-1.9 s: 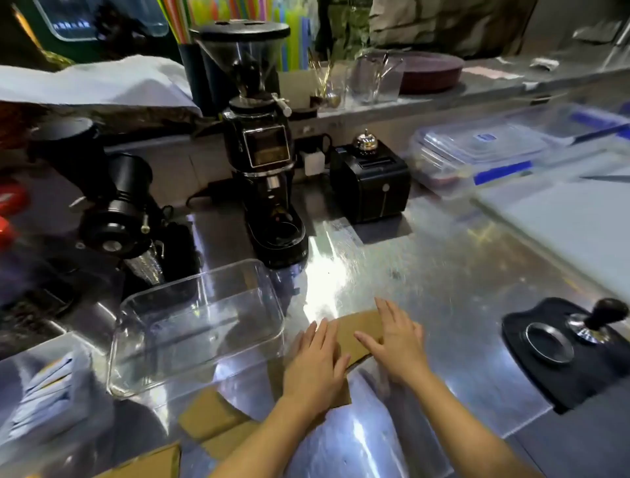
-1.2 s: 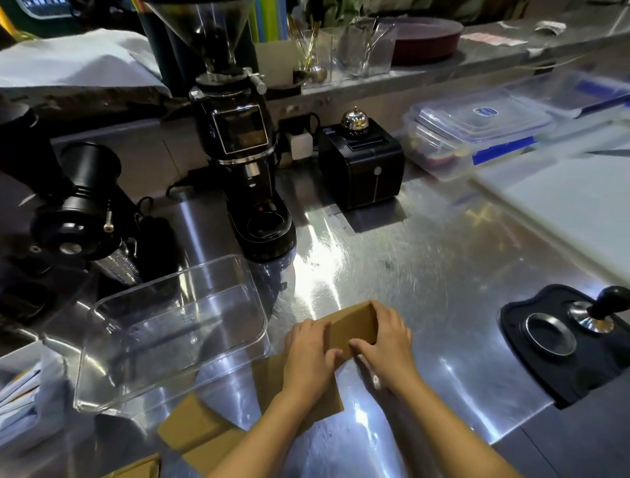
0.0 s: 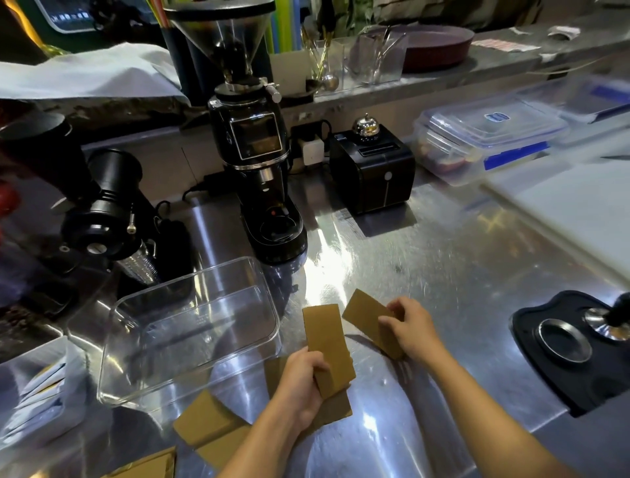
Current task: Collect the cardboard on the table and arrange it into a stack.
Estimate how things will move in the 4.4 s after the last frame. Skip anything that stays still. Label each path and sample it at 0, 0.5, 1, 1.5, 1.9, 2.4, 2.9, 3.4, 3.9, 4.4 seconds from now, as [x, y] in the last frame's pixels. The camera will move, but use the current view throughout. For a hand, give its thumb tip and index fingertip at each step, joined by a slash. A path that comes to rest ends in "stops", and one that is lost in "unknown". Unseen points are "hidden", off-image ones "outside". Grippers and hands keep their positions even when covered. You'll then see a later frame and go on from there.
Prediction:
brown cardboard sleeve (growing into a stack): [328, 347] [337, 351] [323, 347] [327, 369] [281, 384] [271, 398] [271, 404] [234, 433] [221, 444] [221, 458]
brown cardboard sleeve: [374, 322] [379, 334] [349, 319] hidden hidden hidden hidden hidden hidden hidden
brown cardboard sleeve: [333, 405] [333, 405] [333, 405] [332, 390] [331, 381] [330, 387] [311, 397] hidden hidden hidden
brown cardboard sleeve: [275, 376] [275, 376] [275, 376] [275, 376] hidden hidden hidden [290, 399] [297, 412] [279, 418]
left hand: [329, 371]/[340, 352] [324, 356]/[334, 341] [325, 349]/[321, 339] [336, 372]/[352, 355] [299, 364]/[313, 362] [290, 373]/[303, 374] [302, 385]/[318, 392] [254, 413]/[269, 413] [235, 412]/[247, 406] [244, 412]/[259, 430]
right hand: [379, 315]/[383, 312] [391, 312]/[373, 313] [346, 312]/[353, 283] [329, 340]/[320, 319] [319, 369]/[329, 329] [326, 378]/[338, 349] [313, 357]/[320, 346] [282, 393]/[286, 359] [293, 391]/[286, 356] [282, 379]/[288, 367]

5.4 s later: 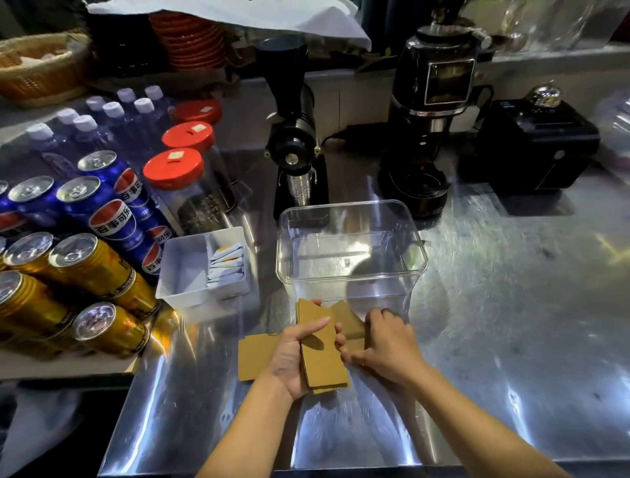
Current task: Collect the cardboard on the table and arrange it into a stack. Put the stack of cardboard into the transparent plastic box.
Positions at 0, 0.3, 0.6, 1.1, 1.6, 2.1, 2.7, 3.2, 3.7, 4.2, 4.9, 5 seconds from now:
brown cardboard sleeve (growing into a stack): [321, 345] [311, 339] [305, 337] [296, 338] [340, 360] [415, 334] [416, 336] [418, 338] [413, 324] [299, 321] [276, 357] [277, 356]
left hand: [336, 325]/[331, 301] [317, 313]/[308, 290] [313, 309]/[297, 291] [295, 311]/[290, 290] [363, 361]/[367, 323] [402, 331]/[394, 321] [395, 314]/[398, 322] [379, 336]/[386, 322] [377, 321]/[380, 306] [267, 323]/[267, 308] [262, 349]/[237, 346] [269, 352]/[246, 345]
right hand: [344, 353]/[368, 326] [363, 324]/[368, 322] [357, 318]/[358, 317] [311, 327]/[315, 327] [352, 337]/[338, 308] [431, 348]/[440, 335] [439, 323]/[437, 332] [440, 327]/[441, 327] [446, 332]/[450, 316] [332, 317]/[327, 307] [295, 345]/[316, 327] [295, 349]/[314, 338]

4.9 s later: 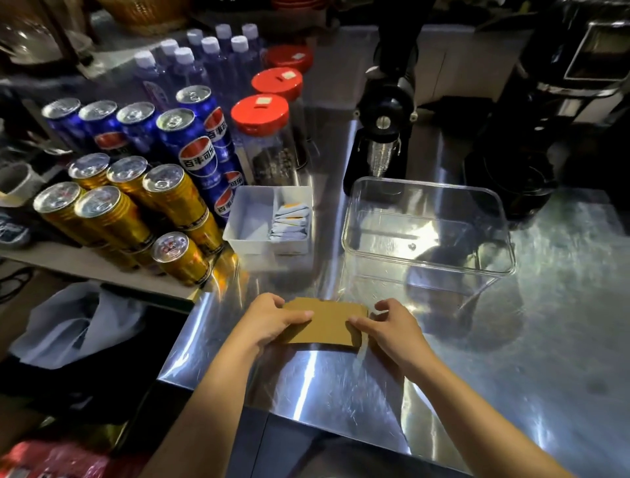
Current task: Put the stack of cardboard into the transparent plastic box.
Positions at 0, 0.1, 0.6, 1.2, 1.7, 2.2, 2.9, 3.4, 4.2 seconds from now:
brown cardboard sleeve (growing into a stack): [324, 322] [326, 322] [415, 312] [429, 323] [422, 320] [421, 320] [426, 319] [455, 229] [408, 218]
left hand: [313, 311]/[288, 302] [319, 316]/[296, 303] [398, 322]/[392, 293] [408, 287]/[422, 294] [397, 284]/[405, 282] [397, 332]/[403, 302] [398, 329]/[404, 301] [419, 236]/[422, 209] [389, 216]/[382, 217]
right hand: [347, 316]/[369, 304] [346, 320]/[366, 314] [436, 330]/[444, 313] [462, 304]/[452, 313] [463, 303]/[452, 322] [458, 302]/[448, 311] [454, 341]/[464, 312] [488, 249]/[512, 217] [433, 222]/[437, 218]

